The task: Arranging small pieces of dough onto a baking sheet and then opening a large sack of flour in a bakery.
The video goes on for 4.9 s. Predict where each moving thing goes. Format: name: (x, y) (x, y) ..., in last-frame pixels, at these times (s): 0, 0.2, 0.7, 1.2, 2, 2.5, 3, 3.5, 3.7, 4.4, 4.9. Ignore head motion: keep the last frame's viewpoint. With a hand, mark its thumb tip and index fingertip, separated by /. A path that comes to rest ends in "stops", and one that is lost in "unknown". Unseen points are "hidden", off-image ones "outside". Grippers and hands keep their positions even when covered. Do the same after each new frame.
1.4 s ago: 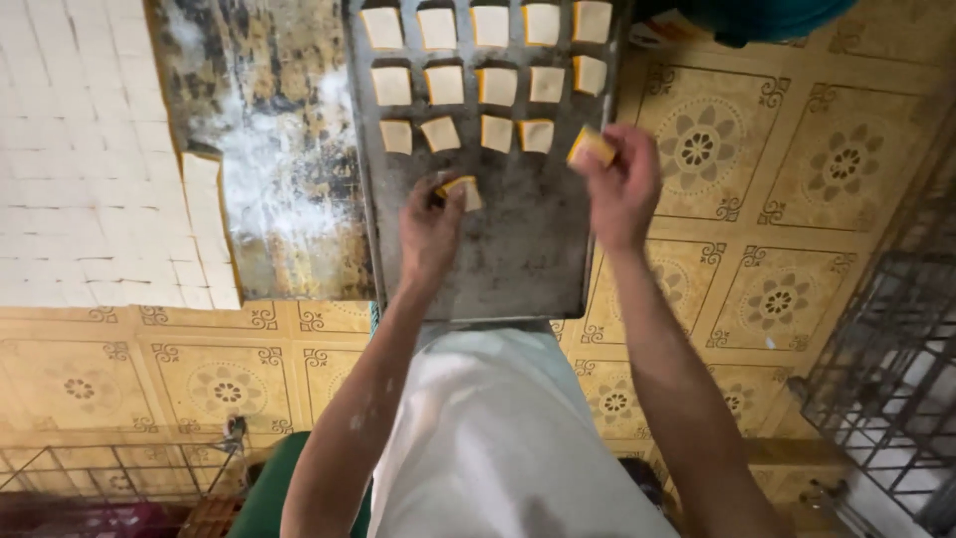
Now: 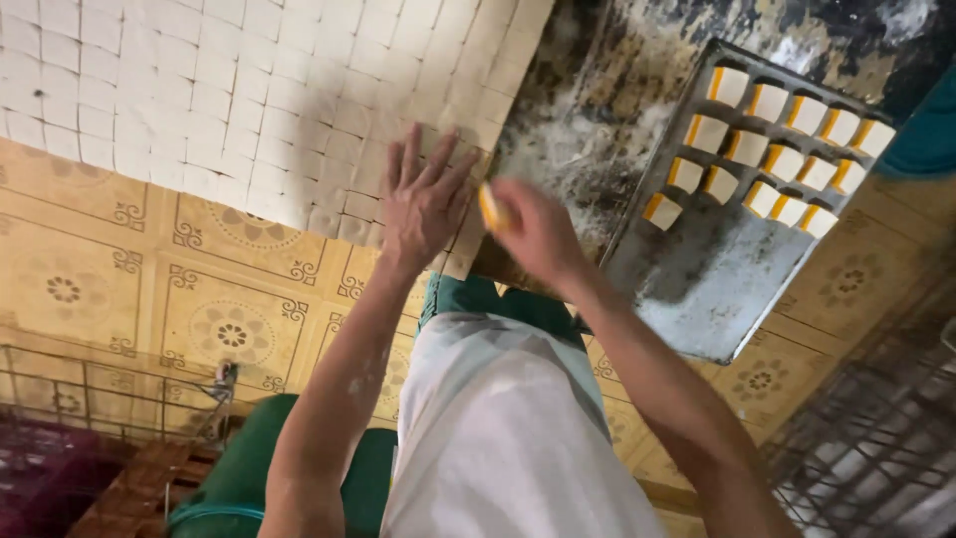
strip of scored dough: (484, 218) (512, 276) (677, 267) (702, 277) (685, 272) (744, 292) (714, 298) (693, 291) (691, 285) (730, 281) (761, 304)
square dough piece with orange edge: hidden hidden hidden hidden hidden hidden hidden hidden hidden (739, 283) (768, 245)
left hand: (473, 181)/(480, 153) (476, 214)/(487, 178) (630, 279)/(634, 236) (698, 279)/(683, 257) (667, 280)/(664, 246) (715, 279)/(705, 265) (697, 303)/(686, 279) (674, 296)/(666, 274) (677, 293)/(655, 279) (718, 281)/(714, 255) (737, 313)/(726, 302)
right hand: (489, 225)/(494, 198) (523, 297)/(543, 276) (691, 262)/(706, 249) (699, 282)/(703, 264) (738, 254)/(752, 241) (743, 326)/(747, 314) (764, 265)/(771, 253) (741, 250)/(746, 248) (768, 255)/(765, 258) (777, 314)/(791, 289) (805, 293)/(822, 274)

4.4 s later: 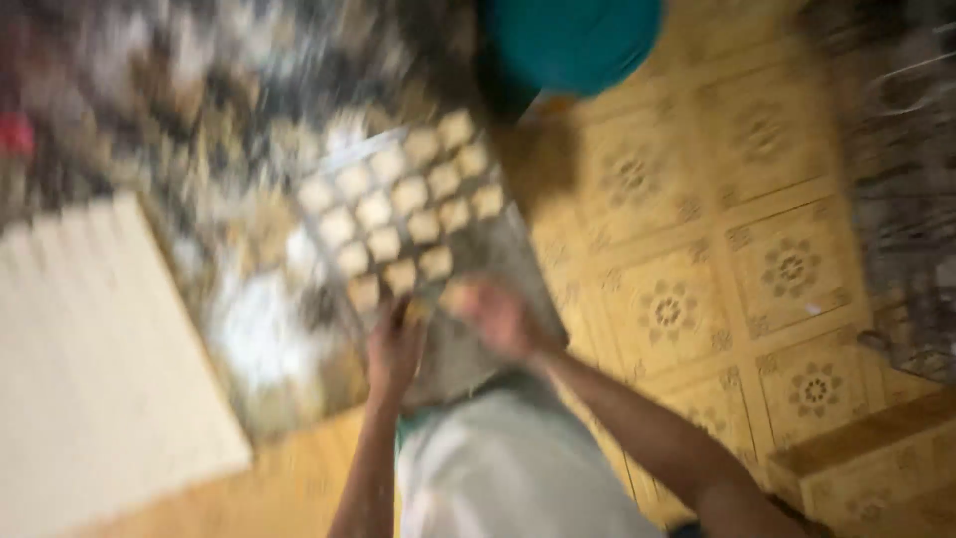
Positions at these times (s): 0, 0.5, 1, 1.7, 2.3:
strip of scored dough: (414, 315) (453, 312) (449, 320) (404, 350) (369, 370)
square dough piece with orange edge: (456, 297) (469, 245) stops
left hand: (418, 318)/(407, 298) (450, 330)/(446, 324) (445, 314)/(438, 309) (405, 348)/(407, 331) (369, 376)/(361, 364)
right hand: (461, 313)/(461, 283) (475, 276)/(473, 253) (506, 250)/(517, 229) (417, 360)/(414, 349) (377, 363)/(377, 350)

